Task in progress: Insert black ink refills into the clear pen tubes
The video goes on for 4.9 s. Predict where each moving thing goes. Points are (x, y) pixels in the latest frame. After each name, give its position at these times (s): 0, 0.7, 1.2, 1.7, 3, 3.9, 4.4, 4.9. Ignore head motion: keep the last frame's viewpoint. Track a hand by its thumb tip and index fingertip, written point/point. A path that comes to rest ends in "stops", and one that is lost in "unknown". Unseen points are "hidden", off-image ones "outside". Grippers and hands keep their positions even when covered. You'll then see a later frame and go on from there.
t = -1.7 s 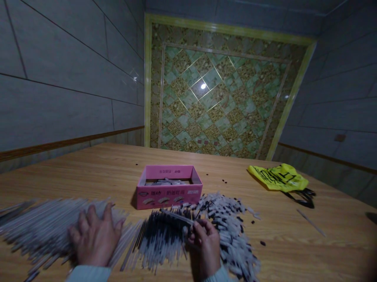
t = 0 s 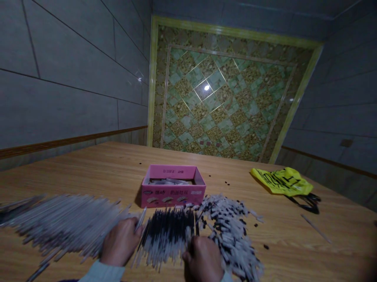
clear pen tube: (140, 222) (143, 215) (141, 216) hidden (161, 228) stops
black ink refill: (197, 227) (180, 228) (179, 231) (182, 231) hidden hidden hidden hidden
left hand: (142, 225)/(137, 232) (144, 216)/(145, 213) (142, 218)/(143, 214) unknown
right hand: (192, 253)/(193, 253) (195, 233)/(194, 235) (194, 239)/(193, 243) (195, 237)/(194, 239) (210, 232)/(209, 231) (207, 227)/(203, 225) (185, 235)/(184, 231) (185, 237)/(186, 233)

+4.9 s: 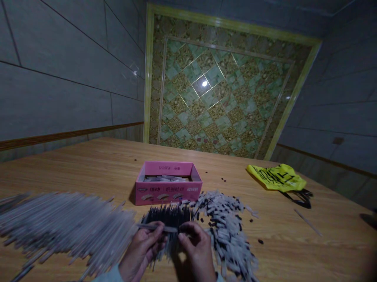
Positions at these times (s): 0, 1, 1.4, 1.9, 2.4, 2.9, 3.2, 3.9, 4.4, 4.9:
clear pen tube: (158, 228) (157, 229) (157, 229) (156, 229) (157, 230) (158, 230) (158, 228) (158, 224) (166, 228) (167, 231)
left hand: (165, 228)/(161, 224) (167, 230)/(165, 228) (167, 230)/(165, 228) (167, 230)/(164, 228) (166, 230)/(163, 229) (166, 231)/(164, 228) (164, 229)/(160, 224) (160, 224)/(164, 216) (164, 229)/(169, 224) (168, 231)/(169, 230)
right hand: (180, 235)/(181, 231) (181, 237)/(181, 236) (182, 231)/(180, 246) (179, 236)/(178, 239) (181, 234)/(180, 248) (181, 232)/(179, 255) (176, 238)/(179, 246) (196, 228)/(192, 228) (207, 231)/(200, 232) (191, 224)/(189, 220)

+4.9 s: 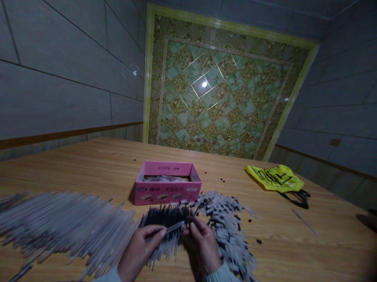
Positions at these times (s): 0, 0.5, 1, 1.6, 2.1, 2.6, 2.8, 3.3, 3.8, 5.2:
clear pen tube: (167, 230) (167, 232) (167, 234) (167, 236) (166, 234) (163, 228) (164, 229) (165, 230) (170, 233) (175, 216)
left hand: (167, 231)/(168, 230) (168, 232)/(170, 232) (169, 233)/(170, 236) (169, 235)/(170, 244) (168, 233)/(169, 241) (165, 227)/(167, 233) (165, 228)/(168, 233) (166, 229)/(168, 236) (170, 232)/(168, 245) (144, 216)/(147, 218)
right hand: (191, 224)/(189, 219) (192, 225)/(191, 221) (188, 228)/(187, 223) (187, 230)/(184, 227) (193, 225)/(190, 224) (202, 228)/(198, 227) (197, 226)/(198, 226) (192, 224)/(191, 221) unknown

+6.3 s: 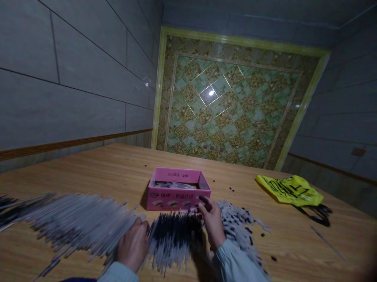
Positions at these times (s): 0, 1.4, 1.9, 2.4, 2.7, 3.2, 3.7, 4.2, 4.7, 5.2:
clear pen tube: hidden (165, 227) (166, 230) (167, 231) (167, 231) (167, 231) (152, 220) (153, 219) (159, 224) (167, 232)
black ink refill: hidden hidden hidden hidden hidden hidden (180, 245) (177, 240) (189, 232) (186, 239)
left hand: (143, 234)/(147, 232) (173, 228)/(166, 225) (175, 231)/(167, 226) (175, 232)/(168, 228) (175, 231)/(168, 228) (175, 231)/(168, 227) (158, 223)/(156, 221) (160, 218)/(158, 219) (167, 223)/(164, 224) (175, 232)/(170, 232)
right hand: (199, 202)/(199, 195) (196, 236)/(194, 233) (191, 252)/(187, 250) (207, 252)/(203, 253) (204, 240)/(202, 240) (206, 242)/(203, 244) (191, 257)/(190, 258) (195, 255)/(194, 256) (201, 237)/(199, 239) (196, 244)/(194, 242)

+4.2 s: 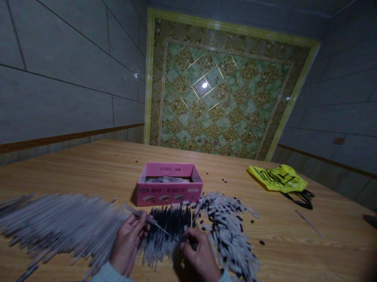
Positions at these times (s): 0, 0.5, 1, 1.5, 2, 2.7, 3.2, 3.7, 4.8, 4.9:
clear pen tube: (141, 215) (149, 220) (156, 228) (144, 220) (146, 219) (156, 228) stops
black ink refill: (168, 234) (180, 226) (176, 233) hidden hidden hidden hidden hidden hidden hidden
left hand: (149, 215)/(147, 215) (157, 219)/(154, 219) (165, 228)/(160, 227) (148, 221)/(146, 217) (152, 221)/(151, 218) (165, 227)/(161, 227) stops
right hand: (185, 247)/(185, 249) (191, 230)/(190, 232) (186, 237)/(185, 236) (199, 262)/(197, 266) (198, 261)/(192, 266) (182, 239)/(183, 234) (180, 242)/(182, 236) (180, 243)/(181, 238) (183, 235)/(184, 234) (181, 239)/(183, 235)

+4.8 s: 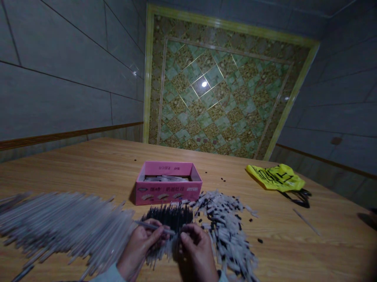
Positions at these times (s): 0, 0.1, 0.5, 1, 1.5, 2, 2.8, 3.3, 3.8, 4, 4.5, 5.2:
clear pen tube: (155, 227) (155, 227) (156, 229) (157, 231) (157, 230) (157, 230) (157, 229) (158, 229) (158, 223) (159, 224) (161, 227) (172, 230)
left hand: (165, 226)/(160, 227) (166, 226)/(160, 227) (167, 228)/(162, 229) (169, 232)/(164, 233) (169, 231)/(163, 231) (169, 231)/(164, 231) (168, 231)/(164, 231) (167, 227)/(163, 229) (160, 222)/(166, 219) (161, 222)/(167, 219) (163, 225)/(168, 225) (169, 233)/(173, 232)
right hand: (182, 234)/(183, 232) (180, 238)/(182, 234) (178, 242)/(181, 238) (177, 238)/(180, 240) (181, 233)/(180, 249) (177, 238)/(178, 246) (178, 237)/(179, 246) (177, 238)/(177, 256) (206, 228)/(203, 230) (210, 230)/(207, 228) (209, 231)/(205, 230) (195, 225)/(194, 217)

